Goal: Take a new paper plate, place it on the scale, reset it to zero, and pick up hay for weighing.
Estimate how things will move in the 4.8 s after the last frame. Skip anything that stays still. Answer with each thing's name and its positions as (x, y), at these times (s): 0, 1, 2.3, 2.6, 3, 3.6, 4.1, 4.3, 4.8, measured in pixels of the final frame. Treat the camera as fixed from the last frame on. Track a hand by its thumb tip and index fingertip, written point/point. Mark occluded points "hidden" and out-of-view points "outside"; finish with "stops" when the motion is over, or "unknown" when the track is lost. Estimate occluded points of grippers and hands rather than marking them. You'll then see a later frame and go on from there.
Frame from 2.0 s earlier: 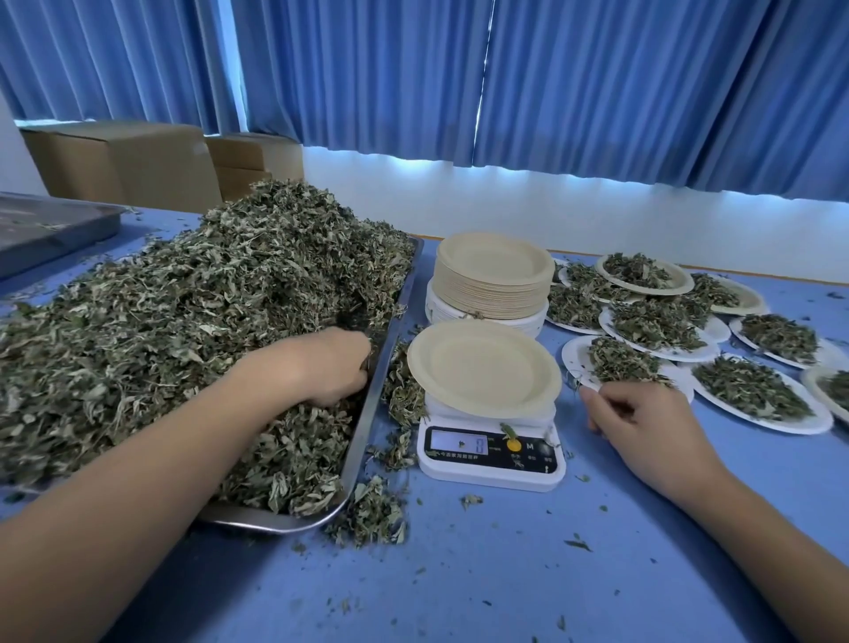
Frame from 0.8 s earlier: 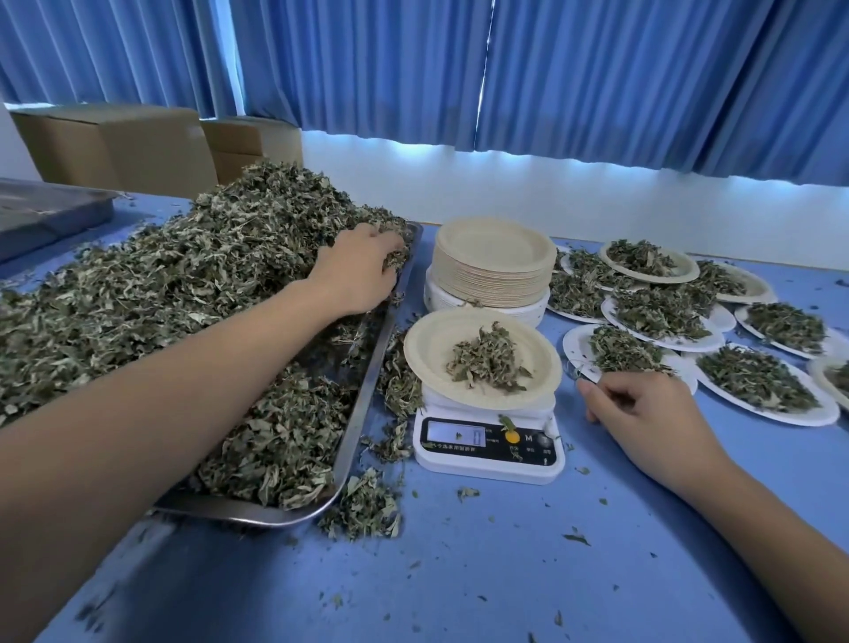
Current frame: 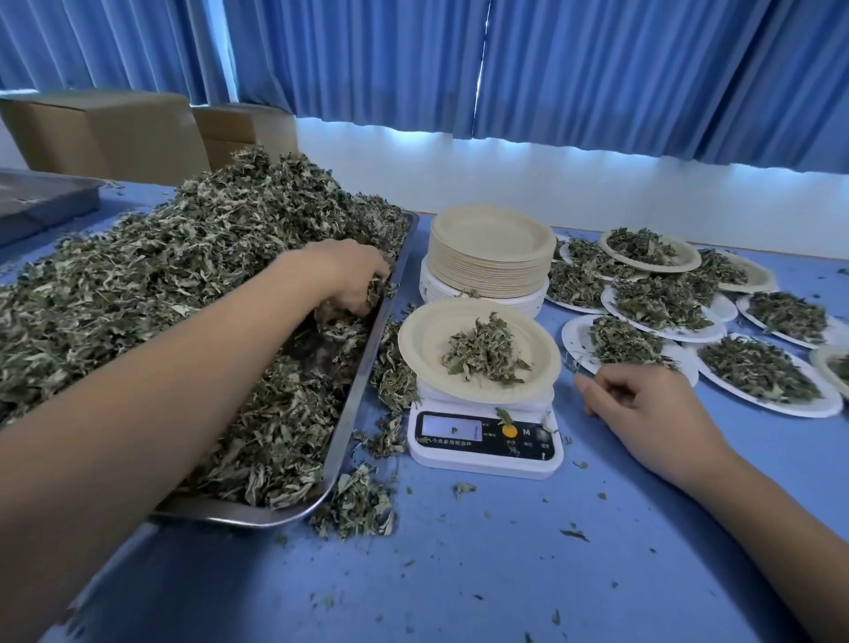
handful of hay: (361, 298) (405, 279) (460, 324) (460, 324) (460, 324) (460, 324) (460, 324) (460, 324) hidden
handful of hay: hidden hidden hidden hidden hidden hidden (363, 245) (370, 243) (477, 338)
left hand: (359, 307)/(384, 271) (414, 291)/(423, 271) (345, 351)/(355, 330) (342, 367)/(362, 327) (353, 311)/(363, 293) (333, 248)/(369, 251) (358, 258)/(364, 236) (360, 247)/(374, 239) (489, 333)/(493, 319)

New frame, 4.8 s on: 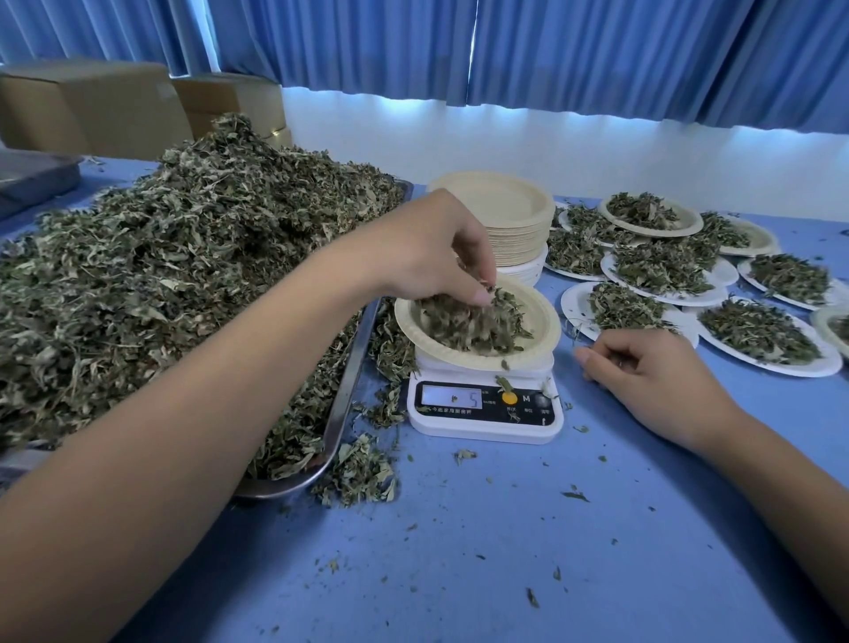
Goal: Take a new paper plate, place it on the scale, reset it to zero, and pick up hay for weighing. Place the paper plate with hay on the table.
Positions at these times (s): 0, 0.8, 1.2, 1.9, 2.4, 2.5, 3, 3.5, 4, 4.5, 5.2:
beige paper plate: (478, 320) (478, 320) (478, 320) (596, 304) (763, 272) (780, 276) (774, 284) stops
beige paper plate: (494, 200) (494, 200) (494, 200) (494, 200) (494, 200) (494, 200) (494, 200) (494, 200) (494, 200) (494, 200) (481, 186)
left hand: (487, 300)/(491, 285) (364, 293)/(355, 283) (419, 253)/(388, 280) (539, 289)/(558, 251) (701, 250)/(692, 244) (718, 256)/(711, 249) (716, 225)/(719, 225) (555, 200)/(565, 203) (467, 281)/(472, 294) (468, 271)/(480, 281) (455, 175)/(461, 212)
right hand: (579, 351)/(602, 386) (577, 351)/(601, 385) (587, 320)/(583, 342) (663, 312)/(651, 306) (823, 280)/(821, 282) (837, 282)/(836, 287) (796, 235)/(783, 239) (575, 221)/(567, 234) (513, 274)/(513, 293) (490, 213)/(492, 223) (528, 177)/(511, 172)

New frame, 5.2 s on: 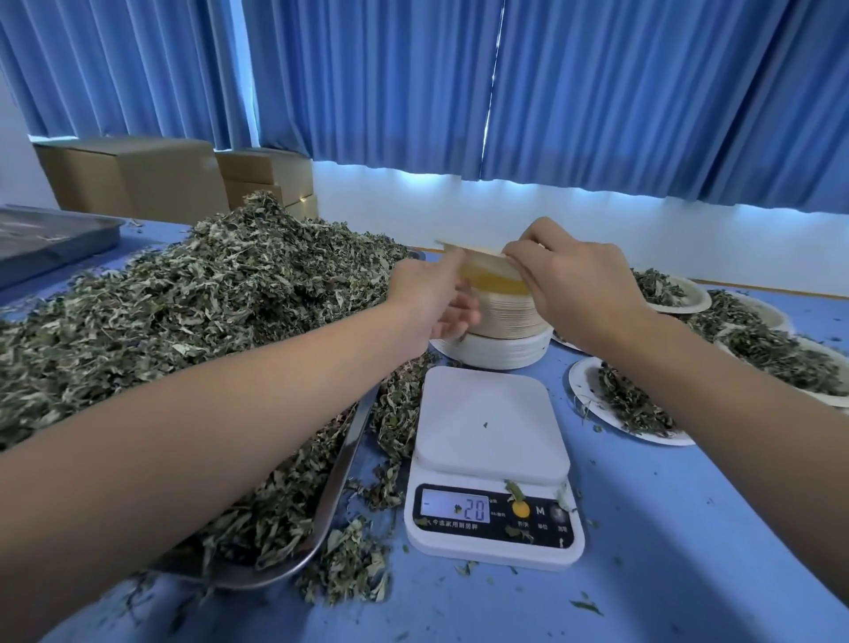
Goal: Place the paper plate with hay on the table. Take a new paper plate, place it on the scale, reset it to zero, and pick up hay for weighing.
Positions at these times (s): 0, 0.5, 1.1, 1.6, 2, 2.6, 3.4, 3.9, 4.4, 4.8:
beige paper plate: (488, 262) (487, 334) (496, 408) stops
handful of hay: hidden hidden hidden hidden (376, 304) (494, 400) (494, 400) (494, 400) hidden hidden
handful of hay: hidden hidden hidden hidden hidden hidden (353, 379) (386, 317) (489, 386) (489, 386)
left hand: (462, 254)/(468, 287) (396, 275)/(395, 303) (345, 404)/(363, 359) (334, 366)/(351, 322) (381, 330)/(379, 294) (443, 329)/(450, 316) (347, 381)/(359, 367) (394, 339)/(395, 316) (412, 320)/(424, 329) (346, 404)/(344, 402)
right hand: (532, 258)/(516, 252) (574, 401)/(530, 370) (605, 430)/(634, 475) (609, 438)/(613, 479) (603, 446)/(607, 480) (604, 453)/(614, 484) (602, 457)/(607, 482) stops

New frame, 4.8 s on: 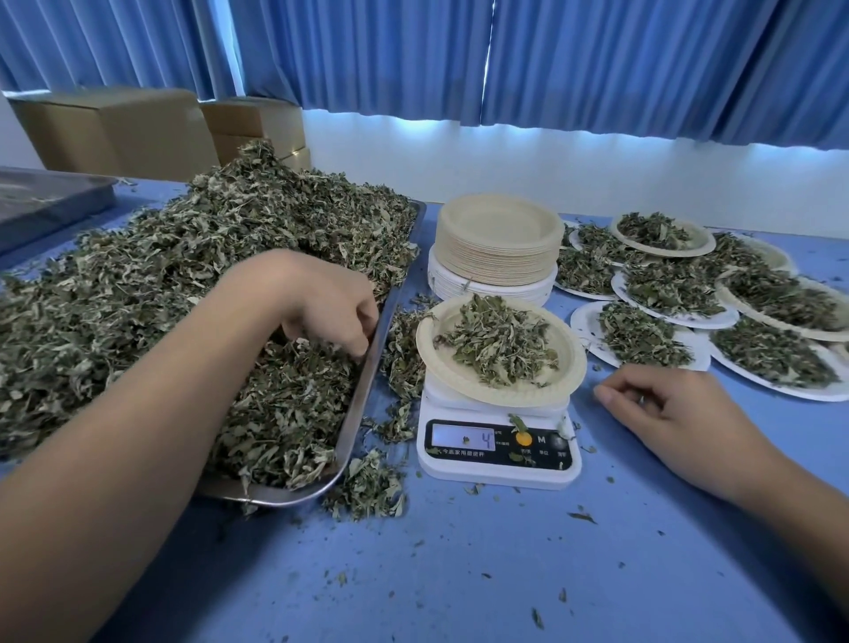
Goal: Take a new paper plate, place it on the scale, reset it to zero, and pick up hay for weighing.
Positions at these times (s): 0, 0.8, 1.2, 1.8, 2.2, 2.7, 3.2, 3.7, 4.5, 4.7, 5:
left hand: (357, 351)/(354, 349) (346, 322)/(365, 317) (361, 300)/(378, 297) (464, 274)/(480, 258) (353, 361)/(343, 345) (363, 350)/(356, 336) (383, 307)/(377, 291) (480, 355)/(485, 325) (341, 363)/(349, 355) (355, 342)/(354, 350) (444, 301)/(432, 306)
right hand: (601, 393)/(605, 415) (601, 395)/(604, 414) (602, 394)/(605, 415) (601, 394)/(604, 414) (602, 394)/(605, 415) (603, 395)/(604, 414) (601, 395)/(602, 414) (600, 395)/(605, 415) (601, 394)/(602, 415) (601, 394)/(604, 414) (607, 359)/(594, 355)

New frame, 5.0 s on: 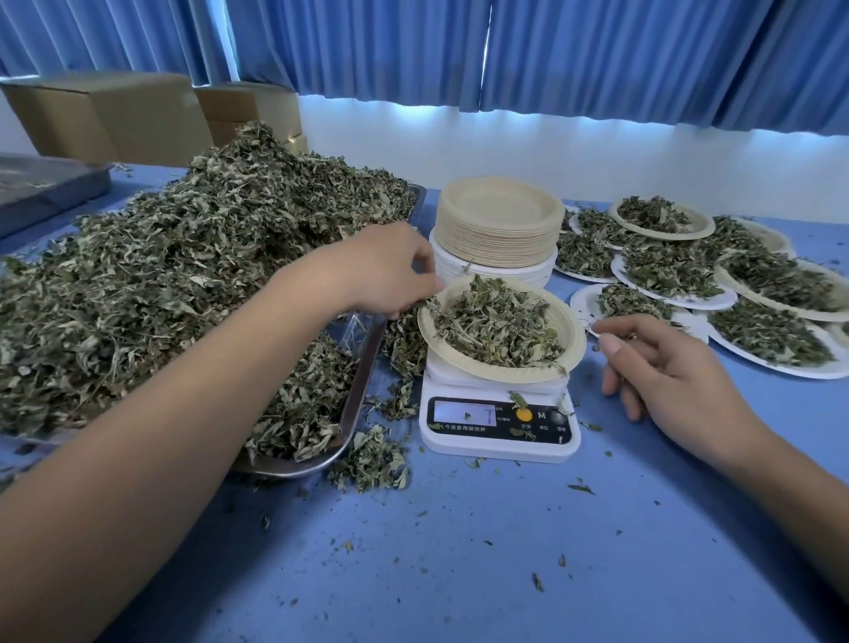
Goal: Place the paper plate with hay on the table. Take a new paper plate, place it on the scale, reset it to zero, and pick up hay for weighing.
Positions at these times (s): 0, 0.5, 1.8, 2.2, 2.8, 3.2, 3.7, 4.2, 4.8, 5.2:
beige paper plate: (501, 329) (530, 345) (712, 253) stops
beige paper plate: (500, 206) (500, 206) (500, 206) (500, 206) (500, 206) (499, 201) (501, 194) (506, 193) (506, 313) (504, 328)
left hand: (445, 280)/(432, 286) (474, 323)/(454, 324) (650, 230)/(644, 233) (643, 169)/(646, 195) (501, 220)/(499, 221) (494, 223)/(500, 222) (510, 204)/(509, 202) (502, 172)/(503, 178) (490, 349)/(500, 335) (396, 233)/(408, 228)
right hand: (607, 337)/(594, 333) (587, 344)/(595, 315) (787, 229)/(770, 244) (684, 188)/(669, 203) (509, 221)/(503, 223) (511, 216)/(507, 231) (540, 191)/(521, 198) (538, 164)/(529, 175) (534, 350)/(520, 333) (615, 322)/(627, 362)

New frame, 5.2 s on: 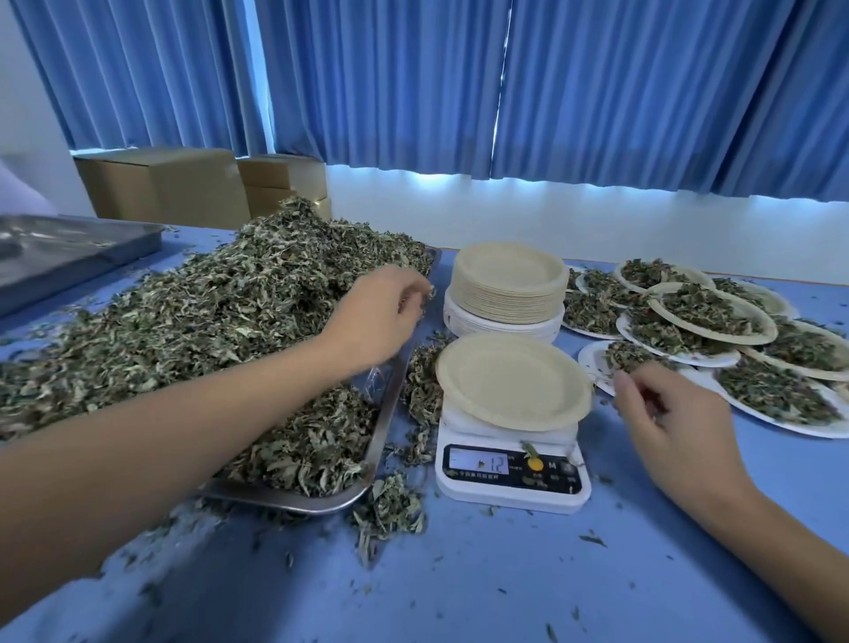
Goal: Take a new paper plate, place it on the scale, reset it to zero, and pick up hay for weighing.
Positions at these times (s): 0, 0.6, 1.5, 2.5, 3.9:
handful of hay: hidden hidden (370, 266) (447, 271) (499, 373)
left hand: (416, 293)/(427, 288) (369, 331)/(398, 308) (334, 271)/(378, 253) (453, 277)/(452, 260) (463, 323)/(483, 300)
right hand: (618, 376)/(632, 415) (607, 398)/(627, 440) (613, 399)/(629, 443) (612, 401)/(627, 443) (608, 404)/(623, 442)

